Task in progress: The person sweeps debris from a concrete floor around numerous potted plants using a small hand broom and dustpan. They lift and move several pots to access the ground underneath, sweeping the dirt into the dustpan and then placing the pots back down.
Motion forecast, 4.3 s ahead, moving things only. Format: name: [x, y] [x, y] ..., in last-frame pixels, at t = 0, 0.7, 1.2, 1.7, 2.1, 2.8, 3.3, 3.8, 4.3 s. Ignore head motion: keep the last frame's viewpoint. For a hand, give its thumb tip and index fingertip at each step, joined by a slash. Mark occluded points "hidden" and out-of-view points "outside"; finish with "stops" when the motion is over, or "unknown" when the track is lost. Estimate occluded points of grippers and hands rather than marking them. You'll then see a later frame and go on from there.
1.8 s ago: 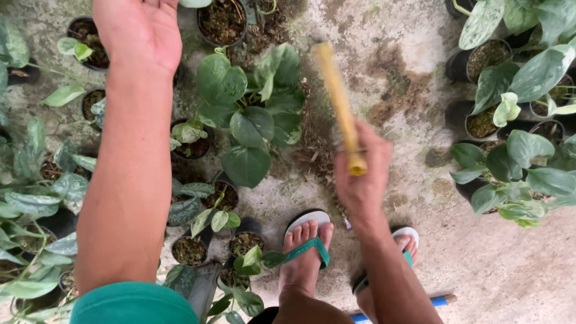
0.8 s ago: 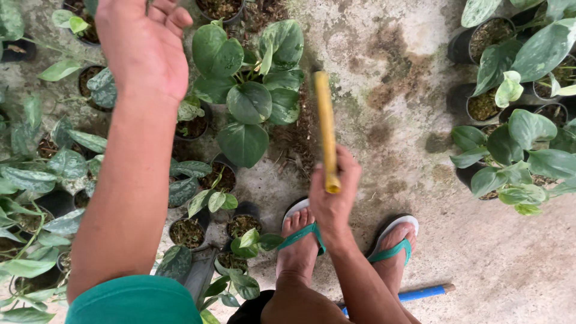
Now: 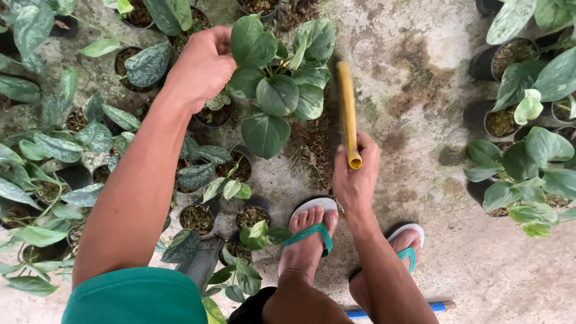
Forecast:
yellow hand broom: [347, 112] [366, 109] [323, 108] [421, 121] [360, 138] [361, 100] [364, 53] [304, 89] [309, 129]
potted plant with large round green leaves: [277, 76] [278, 78] [259, 35] [265, 52] [275, 62] [265, 61] [233, 42] [226, 26] [236, 31]
left hand: [239, 62]/[251, 47] [254, 81]/[263, 66] [234, 54]/[239, 33] [232, 55]/[234, 43] [216, 83]/[231, 43] [225, 75]/[235, 31] [207, 26]/[206, 4] [199, 40]/[186, 7] [211, 34]/[207, 12]
right hand: [347, 148]/[359, 136] [363, 144]/[375, 136] [328, 149]/[338, 128] [401, 160]/[418, 150] [358, 182]/[371, 173] [352, 143]/[362, 139] [354, 98]/[363, 88] [319, 129]/[325, 115] [316, 136]/[322, 128]

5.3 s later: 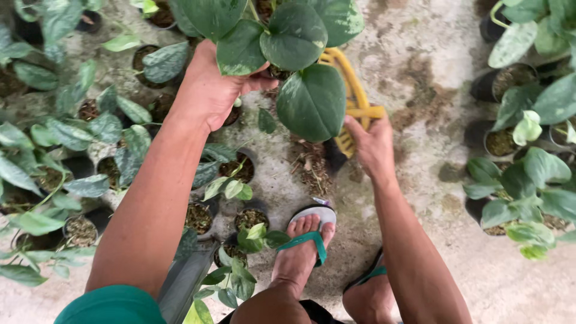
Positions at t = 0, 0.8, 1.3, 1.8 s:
yellow hand broom: [351, 103] [336, 124] stops
potted plant with large round green leaves: [284, 45] [400, 81] [425, 12] hidden
left hand: [265, 56]/[267, 46] [374, 93]/[366, 81] [371, 33]/[367, 32] [388, 24]/[373, 2]
right hand: [346, 117]/[358, 109] [411, 107]/[397, 107] [424, 31]/[416, 25] unknown

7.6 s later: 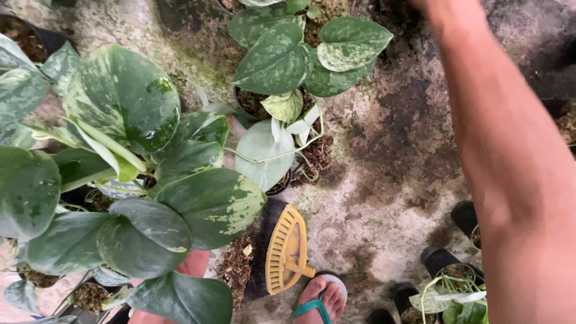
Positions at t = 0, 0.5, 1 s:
left hand: [320, 279]/[323, 290] [318, 280]/[320, 289] [191, 228]/[209, 218]

